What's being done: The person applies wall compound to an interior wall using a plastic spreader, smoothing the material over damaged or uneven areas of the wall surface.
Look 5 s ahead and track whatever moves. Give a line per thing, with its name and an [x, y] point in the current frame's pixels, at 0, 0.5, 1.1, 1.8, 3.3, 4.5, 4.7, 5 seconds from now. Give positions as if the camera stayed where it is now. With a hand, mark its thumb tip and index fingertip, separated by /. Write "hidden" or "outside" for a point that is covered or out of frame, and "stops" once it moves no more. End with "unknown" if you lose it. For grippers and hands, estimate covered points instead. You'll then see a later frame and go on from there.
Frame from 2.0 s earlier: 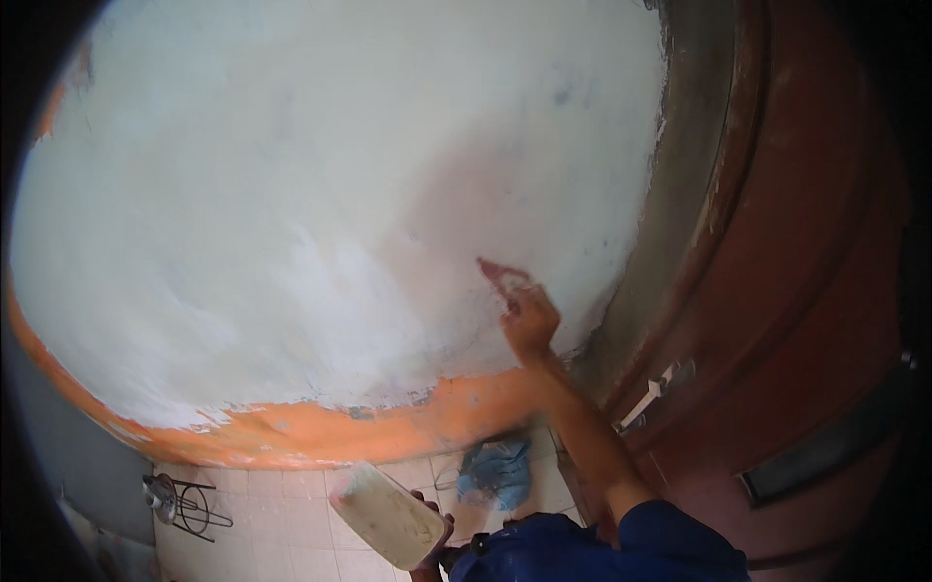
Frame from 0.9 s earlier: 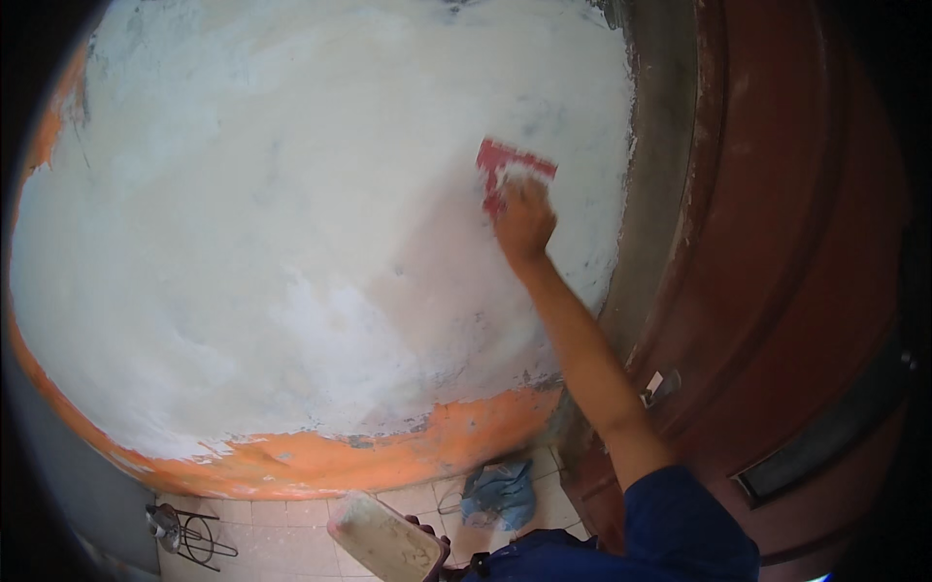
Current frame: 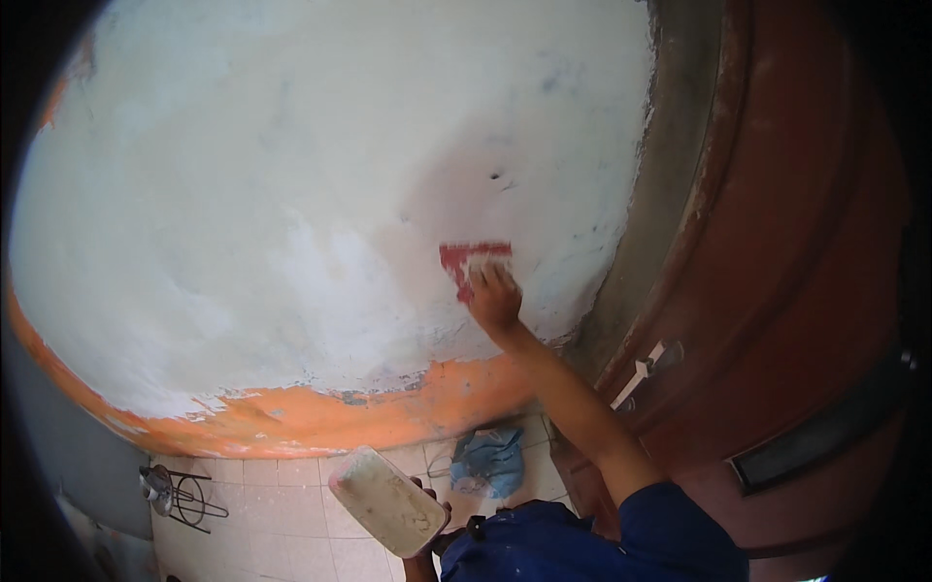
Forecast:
red plastic spreader: [475, 266] [469, 168] [516, 168] [531, 159] [495, 277] [489, 292] [478, 292] [440, 338]
rectangular tub of wall compound: [387, 502] [376, 519] [374, 516] [374, 510] [349, 510] [340, 511] stops
left hand: [377, 507]/[399, 483] [370, 523]/[384, 498] [367, 518]/[386, 494] [363, 514]/[381, 489] [334, 517]/[354, 491] [323, 517]/[347, 488] stops
right hand: [479, 277]/[473, 264] [465, 195]/[467, 184] [513, 197]/[517, 185] [523, 199]/[527, 180] [484, 302]/[493, 283] [484, 323]/[487, 298] [464, 323]/[469, 298] [456, 353]/[454, 334]

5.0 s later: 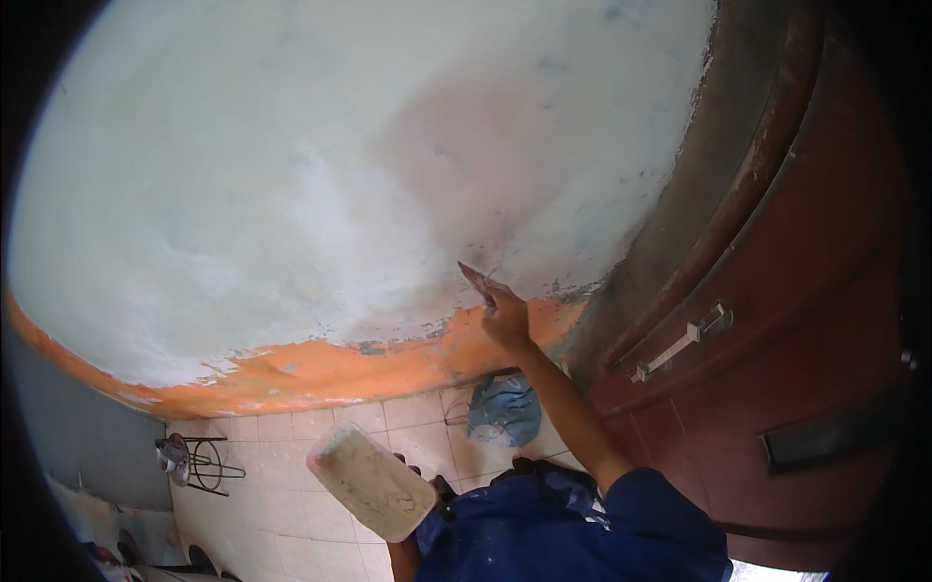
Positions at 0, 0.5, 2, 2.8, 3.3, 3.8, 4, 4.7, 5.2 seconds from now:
red plastic spreader: [479, 284] [578, 250] [538, 238] [571, 281] [503, 302] [539, 229] [530, 272] [543, 226] [566, 258]
rectangular tub of wall compound: [371, 483] [381, 482] [391, 476] [390, 479] [392, 492] [396, 496] [394, 500] [395, 500] [391, 492]
left hand: [356, 486]/[379, 457] [364, 489]/[386, 462] [380, 481]/[401, 458] [377, 483]/[402, 462] [380, 498]/[403, 471] [383, 501]/[405, 475] [381, 505]/[407, 472] [386, 502]/[405, 476] [382, 496]/[405, 469]
right hand: [495, 301]/[495, 280] [567, 275]/[574, 254] [508, 253]/[534, 229] [556, 295]/[568, 276] [514, 318]/[503, 297] [528, 253]/[531, 226] [519, 292]/[522, 268] [541, 261]/[538, 234] [555, 288]/[557, 265]

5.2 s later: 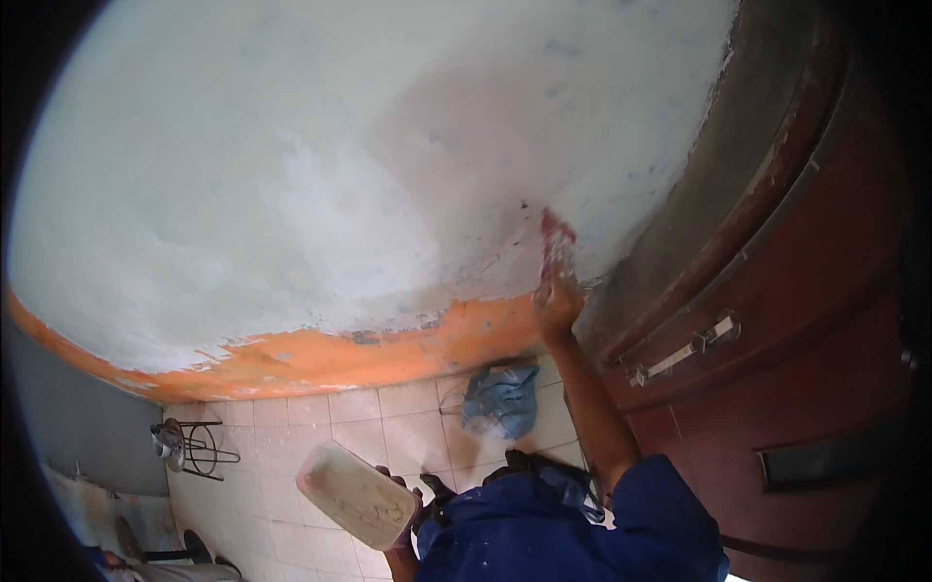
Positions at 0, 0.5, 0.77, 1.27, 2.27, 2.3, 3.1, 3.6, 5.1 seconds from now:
red plastic spreader: [556, 247] [476, 311] [564, 243] [490, 295] [569, 227] [575, 217] [524, 225] [551, 245] [551, 244]
right hand: [544, 282]/[546, 255] [485, 326]/[477, 305] [554, 279]/[552, 258] [501, 314]/[494, 301] [553, 260]/[552, 254] [556, 249]/[556, 245] [511, 256]/[508, 224] [538, 276]/[538, 264] [555, 282]/[558, 278]

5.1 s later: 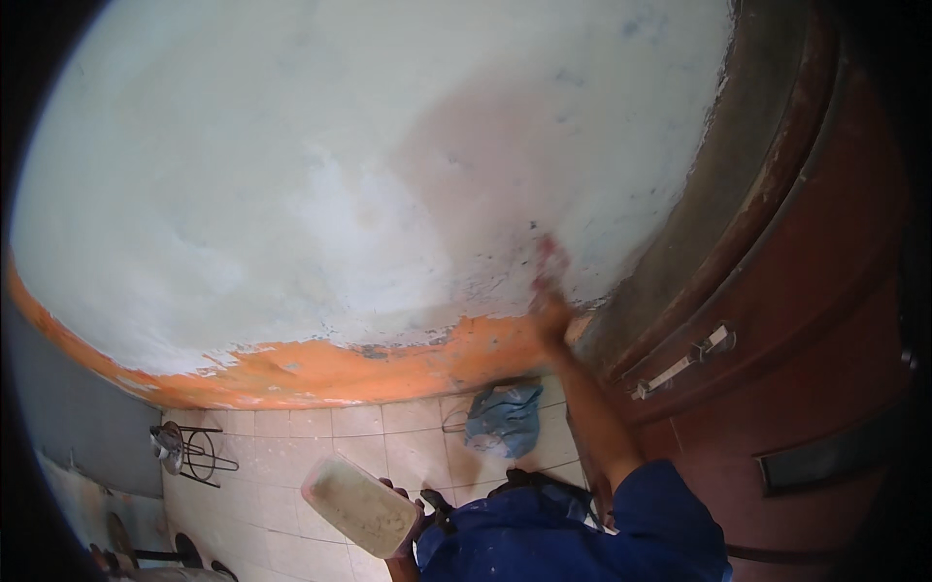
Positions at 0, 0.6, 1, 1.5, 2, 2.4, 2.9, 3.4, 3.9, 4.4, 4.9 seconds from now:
red plastic spreader: [549, 266] [444, 233] [528, 228] [455, 283] [454, 287] [510, 210] [453, 400] [427, 494] [402, 511] stops
rectangular tub of wall compound: [360, 506] [366, 487] [356, 486] [354, 470] [360, 476] [367, 480] [388, 467] [402, 498] [388, 508] stops
left hand: [357, 504]/[382, 479] [353, 490]/[372, 468] [348, 489]/[365, 472] [340, 476]/[362, 455] [344, 491]/[365, 461] [343, 489]/[361, 461] [353, 476]/[370, 454] [360, 491]/[390, 473] [348, 504]/[370, 488] [350, 500]/[378, 485] [349, 501]/[379, 486]
right hand: [553, 304]/[556, 299] [436, 270]/[429, 239] [516, 269]/[519, 249] [476, 305]/[473, 286] [462, 313]/[457, 294] [495, 256]/[497, 234] [490, 417]/[477, 406] [447, 492]/[434, 469] [413, 519]/[417, 498] [402, 523]/[409, 504] [406, 518]/[413, 502]

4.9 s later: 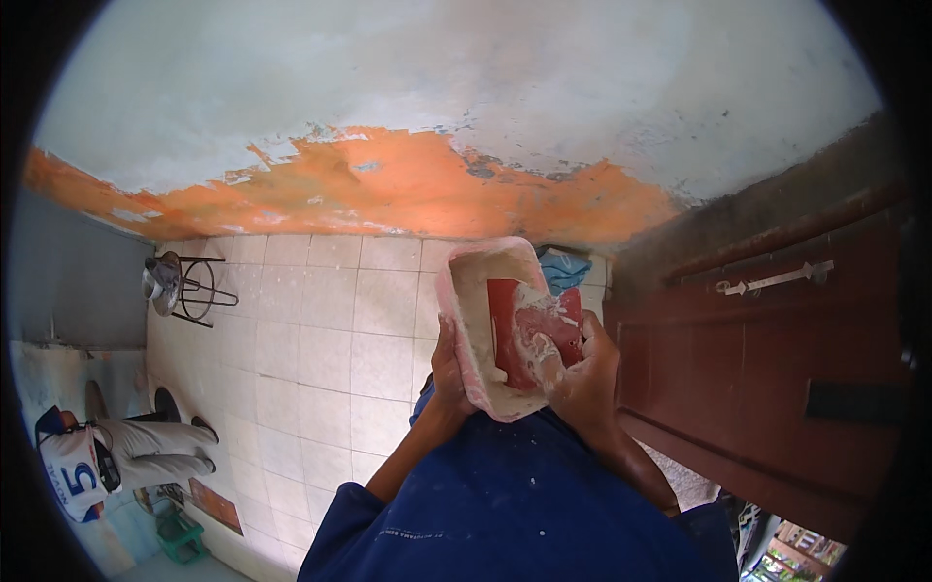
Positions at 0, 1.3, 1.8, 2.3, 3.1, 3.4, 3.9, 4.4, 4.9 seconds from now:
red plastic spreader: [534, 333] [526, 336] [584, 279] [699, 105] [652, 131] [562, 180] [496, 165] [503, 142] [511, 119]
rectangular tub of wall compound: [498, 329] [494, 344] [504, 306] [502, 269] [423, 299] [405, 305] [355, 297] [321, 254] [291, 227]
left hand: [438, 316]/[486, 299] [438, 331]/[472, 311] [441, 297]/[489, 280] [436, 266]/[492, 242] [371, 305]/[408, 273] [353, 318]/[378, 286] [318, 314]/[338, 286] [289, 272]/[311, 252] [269, 246]/[279, 224]
right hand: [542, 341]/[553, 320] [542, 340]/[549, 317] [601, 286]/[588, 260] [702, 127]/[713, 118] [652, 133]/[662, 134] [548, 182]/[559, 186] [490, 161]/[497, 164] [493, 134]/[500, 135] [514, 109]/[515, 108]

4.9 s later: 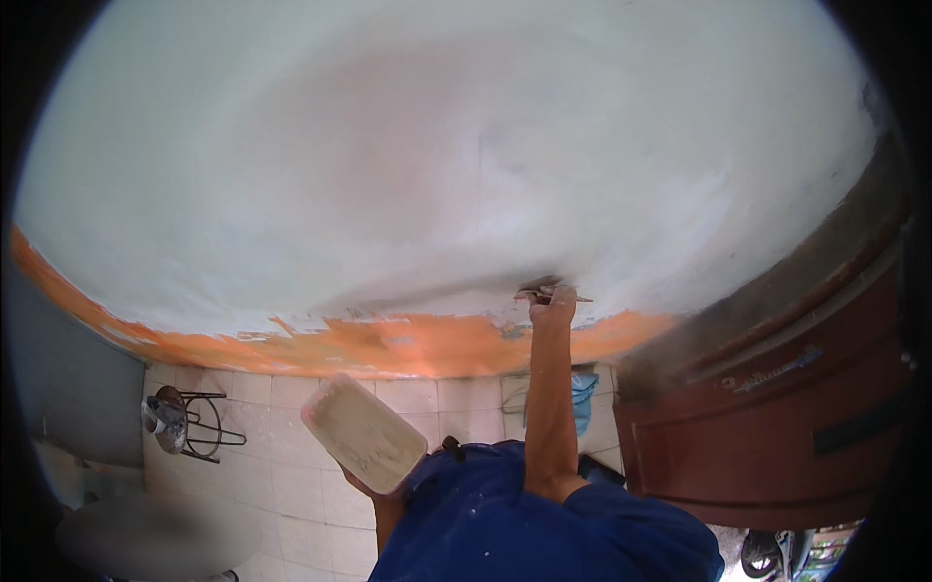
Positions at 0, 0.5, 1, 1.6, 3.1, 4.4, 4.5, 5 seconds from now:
red plastic spreader: [550, 295] [565, 330] [538, 322] [566, 330] [490, 339] [524, 296] [511, 305] [536, 312]
rectangular tub of wall compound: [364, 434] [358, 432] [348, 437] [341, 447] [336, 481] [387, 529] [390, 532] hidden
left hand: [347, 457]/[346, 428] [388, 452]/[344, 428] [358, 457]/[337, 435] [334, 470]/[324, 444] [320, 487]/[344, 463] unknown
right hand: [552, 284]/[553, 283] [561, 340]/[565, 334] [536, 313]/[541, 313] [553, 334]/[565, 328] [488, 349]/[487, 332] [515, 309]/[520, 293] [505, 317]/[507, 301] [549, 333]/[540, 313]

